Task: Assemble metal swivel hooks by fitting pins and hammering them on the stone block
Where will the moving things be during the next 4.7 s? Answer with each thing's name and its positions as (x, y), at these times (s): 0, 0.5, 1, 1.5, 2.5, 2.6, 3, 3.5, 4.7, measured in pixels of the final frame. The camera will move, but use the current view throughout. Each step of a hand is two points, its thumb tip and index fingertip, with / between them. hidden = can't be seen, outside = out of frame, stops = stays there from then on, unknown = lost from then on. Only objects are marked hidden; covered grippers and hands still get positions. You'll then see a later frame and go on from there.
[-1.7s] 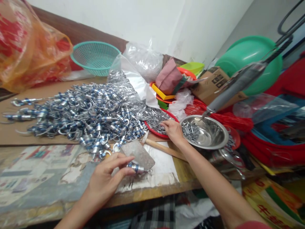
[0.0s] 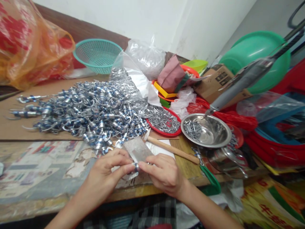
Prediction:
left hand: (134, 164)/(135, 172) (134, 165)/(133, 152) (129, 158)/(130, 152) (134, 160)/(126, 143) (136, 161)/(124, 140) stops
right hand: (148, 167)/(138, 167) (145, 161)/(142, 161) (136, 166)/(135, 159) (158, 135)/(153, 134) (148, 170)/(138, 155) (150, 174)/(139, 157) (171, 127)/(167, 123) (169, 123)/(166, 123) (144, 167)/(132, 162)

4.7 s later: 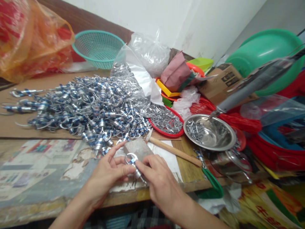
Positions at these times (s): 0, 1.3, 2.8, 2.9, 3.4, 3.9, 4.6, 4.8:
wooden-handled hammer: (173, 151) (176, 165) (182, 160) stops
silver and blue swivel hook: hidden hidden hidden (47, 115) (137, 165) (134, 166) (137, 169) (140, 170)
right hand: (147, 170)/(134, 165) (170, 162)/(161, 147) (168, 124)/(166, 124) (169, 123)/(167, 123) (145, 160)/(137, 158) (144, 163)/(132, 163) (144, 170)/(138, 170) (147, 181)/(140, 176)

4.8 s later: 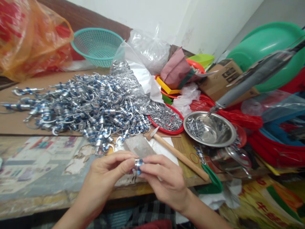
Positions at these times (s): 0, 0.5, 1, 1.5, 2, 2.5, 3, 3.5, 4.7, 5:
left hand: (134, 159)/(137, 158) (134, 157)/(136, 160) (137, 158)/(137, 163) (135, 159)/(135, 164) (136, 162)/(136, 171) (137, 163)/(128, 146) (139, 161)/(128, 139) stops
right hand: (145, 175)/(138, 170) (152, 173)/(140, 170) (144, 170)/(132, 176) (151, 174)/(140, 171) (149, 179)/(137, 177) (139, 174)/(135, 171) (169, 125)/(168, 124) (167, 122)/(163, 118) (165, 143)/(164, 138) (169, 149)/(166, 145)

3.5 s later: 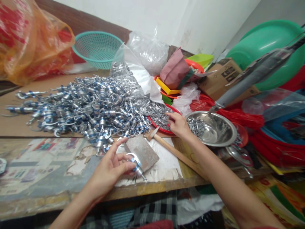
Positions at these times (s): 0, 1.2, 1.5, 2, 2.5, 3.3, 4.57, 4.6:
wooden-handled hammer: (179, 155) (177, 154) (180, 153) (182, 180) (176, 160) stops
left hand: (138, 161)/(128, 139) (138, 162)/(128, 140) (138, 162)/(128, 140) (138, 163)/(126, 139) (135, 160)/(135, 161) (139, 163)/(137, 149) (142, 167)/(134, 147) (142, 165)/(133, 146)
right hand: (167, 122)/(163, 118) (165, 143)/(164, 139) (169, 150)/(167, 145) (173, 179)/(159, 161) (166, 132)/(162, 131) (155, 137)/(151, 138) (143, 170)/(140, 167) (143, 169)/(140, 166)

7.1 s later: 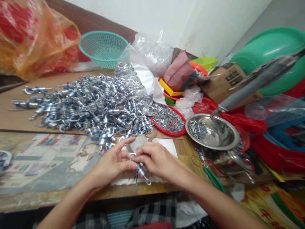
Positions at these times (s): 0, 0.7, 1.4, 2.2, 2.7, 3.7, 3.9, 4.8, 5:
wooden-handled hammer: (153, 136) (178, 155) (179, 171) (182, 163) stops
silver and blue swivel hook: (140, 169) (139, 167) (139, 168) (144, 161) (142, 161) (141, 161) (140, 162) (139, 165) (138, 165)
left hand: (140, 165)/(136, 140) (140, 164)/(135, 140) (140, 164)/(136, 142) (139, 160)/(142, 159) (138, 161)/(139, 152) (138, 157)/(140, 163) (140, 161)/(138, 152) (138, 162)/(133, 144) (139, 162)/(134, 144)
right hand: (137, 158)/(136, 161) (171, 156)/(169, 151) (172, 168)/(165, 151) (169, 123)/(168, 123) (151, 143)/(147, 144) (150, 168)/(140, 168) (144, 170)/(138, 167) (170, 123)/(168, 123) (157, 135)/(153, 135)

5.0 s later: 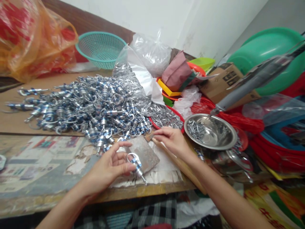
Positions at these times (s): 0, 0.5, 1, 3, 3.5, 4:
silver and blue swivel hook: (137, 167) (137, 167) (136, 167) (24, 162) stops
silver and blue swivel hook: hidden hidden hidden (107, 131) (117, 144) (135, 154)
left hand: (137, 164)/(132, 145) (137, 163)/(131, 146) (137, 164)/(132, 146) (116, 133)/(110, 129) (121, 142)/(114, 125) (141, 158)/(138, 145)
right hand: (155, 136)/(152, 136) (144, 157)/(138, 152) (140, 157)/(133, 154) (164, 124)/(163, 123) (164, 121)/(163, 120) (142, 152)/(143, 148)

